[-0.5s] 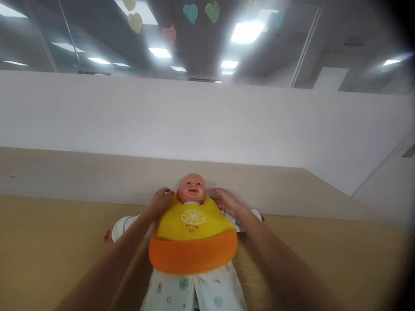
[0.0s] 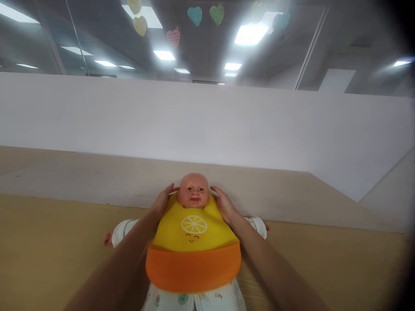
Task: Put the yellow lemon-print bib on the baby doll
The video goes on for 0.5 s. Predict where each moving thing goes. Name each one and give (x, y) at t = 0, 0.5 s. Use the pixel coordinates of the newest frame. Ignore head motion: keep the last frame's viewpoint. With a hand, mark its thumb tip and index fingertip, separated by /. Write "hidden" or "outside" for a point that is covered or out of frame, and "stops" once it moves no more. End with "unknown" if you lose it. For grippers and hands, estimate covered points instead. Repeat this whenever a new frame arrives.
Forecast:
yellow lemon-print bib: (194, 241) (196, 299)
baby doll in white pajamas: (194, 257) (196, 302)
left hand: (175, 185)/(182, 188) (173, 212)/(185, 201)
right hand: (211, 188)/(206, 190) (225, 208)/(219, 202)

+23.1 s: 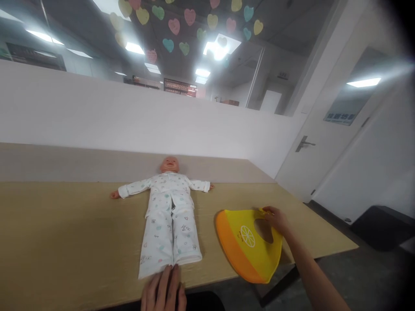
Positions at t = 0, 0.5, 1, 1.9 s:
yellow lemon-print bib: (248, 243) (248, 243) (251, 234) (176, 182)
right hand: (266, 214)/(262, 210) (261, 214)/(261, 211) (258, 193)/(256, 188) (172, 136)/(170, 132)

